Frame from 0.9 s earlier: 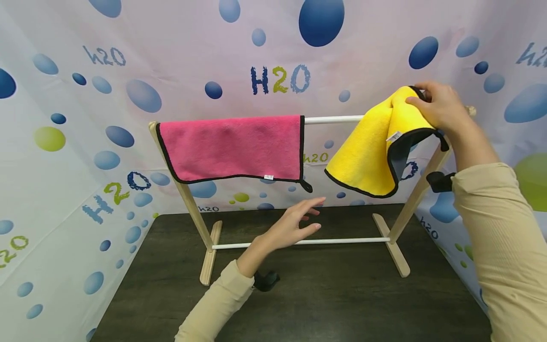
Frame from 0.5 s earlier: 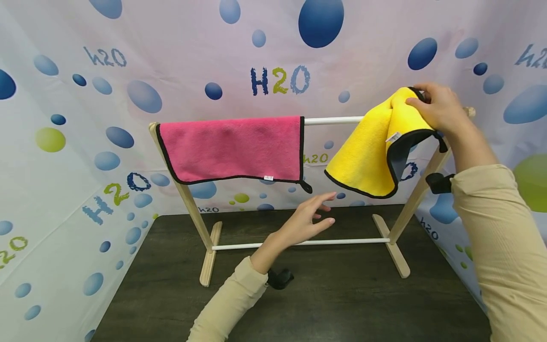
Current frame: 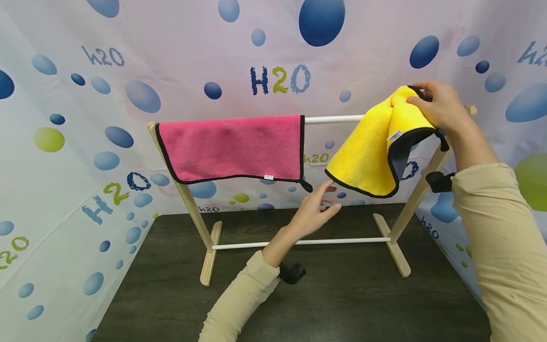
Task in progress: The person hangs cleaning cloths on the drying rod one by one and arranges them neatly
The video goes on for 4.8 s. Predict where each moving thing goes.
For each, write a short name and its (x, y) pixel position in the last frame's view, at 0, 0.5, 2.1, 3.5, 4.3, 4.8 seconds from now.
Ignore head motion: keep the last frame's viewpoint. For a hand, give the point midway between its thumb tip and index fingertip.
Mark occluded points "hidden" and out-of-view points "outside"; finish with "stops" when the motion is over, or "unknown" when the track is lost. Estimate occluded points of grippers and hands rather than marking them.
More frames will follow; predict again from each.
yellow cleaning cloth with black trim: (381, 145) (381, 145) (391, 125) (394, 125) (389, 153) (386, 154)
left hand: (338, 194) (340, 180) (339, 129) (334, 101) (323, 130) (312, 139)
right hand: (413, 90) (412, 93) (436, 66) (475, 72) (467, 126) (463, 141)

